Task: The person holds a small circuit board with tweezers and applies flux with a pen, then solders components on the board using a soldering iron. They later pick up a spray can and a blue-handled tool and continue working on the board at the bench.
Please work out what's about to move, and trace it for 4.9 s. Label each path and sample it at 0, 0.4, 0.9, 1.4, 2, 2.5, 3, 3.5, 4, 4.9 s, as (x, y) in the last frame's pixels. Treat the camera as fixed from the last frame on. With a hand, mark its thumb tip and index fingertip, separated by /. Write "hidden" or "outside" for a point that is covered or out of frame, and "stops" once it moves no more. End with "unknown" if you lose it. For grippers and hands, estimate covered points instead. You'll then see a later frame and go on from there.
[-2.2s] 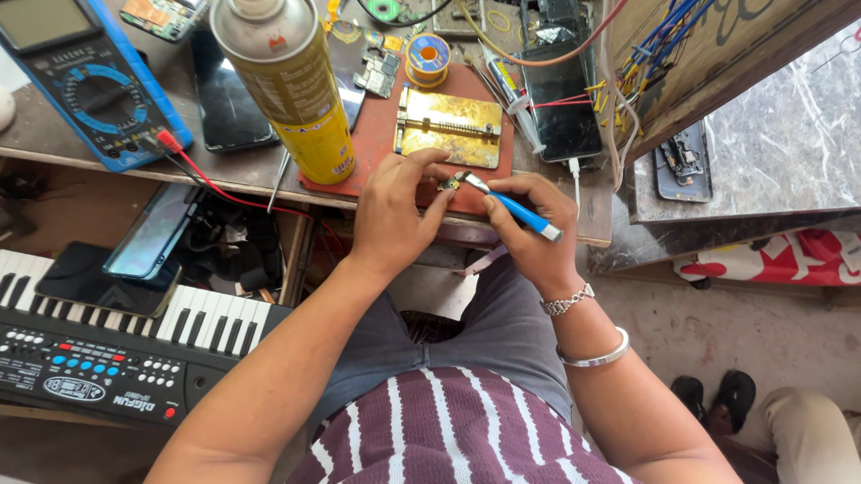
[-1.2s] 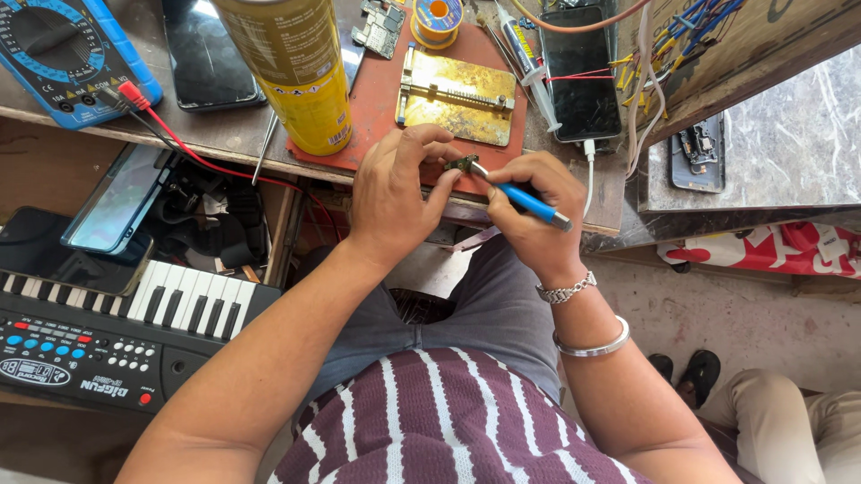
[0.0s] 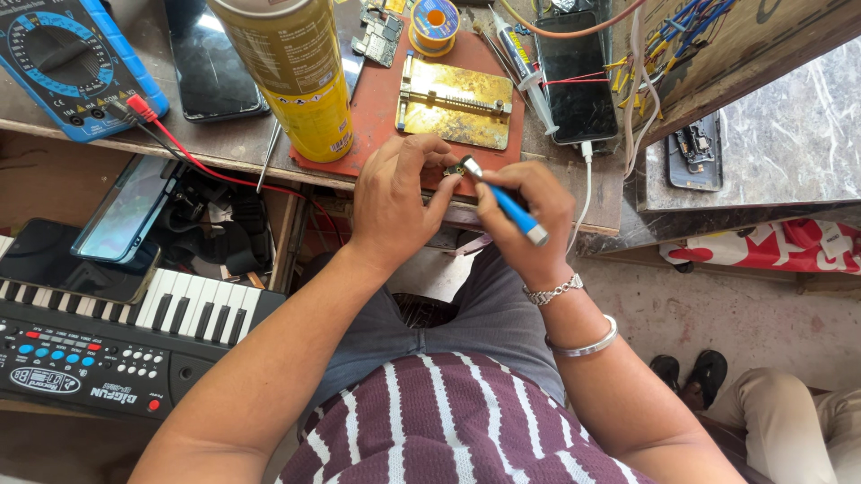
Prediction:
blue-handled cleaning brush: (506, 202) (515, 191) (510, 195) (506, 206) (513, 196) (509, 200) (512, 195) (518, 193) (519, 188) (525, 191)
left hand: (453, 177)/(441, 146) (454, 176)/(440, 148) (454, 176)/(441, 150) (455, 177)/(441, 153) (454, 176)/(442, 154) (455, 176)/(442, 155) (453, 177)/(443, 155) (455, 176)/(443, 158) (459, 175)/(449, 159) (463, 175)/(452, 160)

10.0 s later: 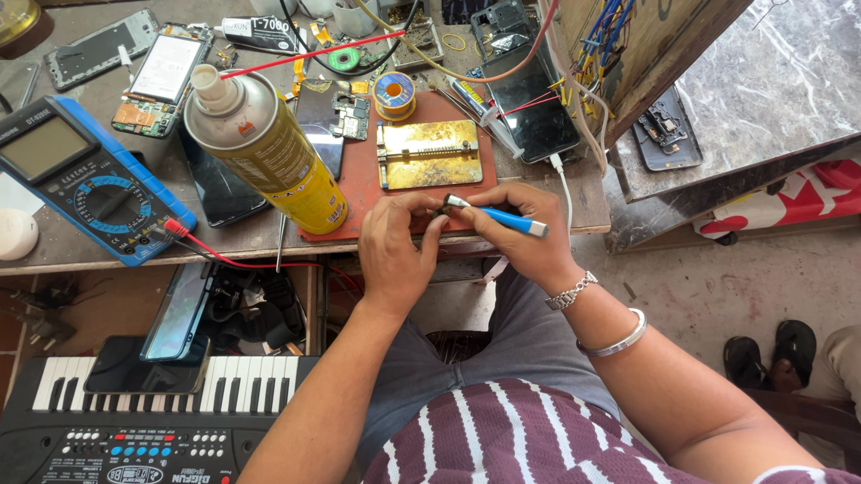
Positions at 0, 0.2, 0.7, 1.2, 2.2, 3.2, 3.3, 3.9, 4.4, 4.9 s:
right hand: (470, 215)/(475, 207) (473, 216)/(476, 211) (473, 218)/(473, 207) (472, 216)/(473, 205) (481, 231)/(468, 222) stops

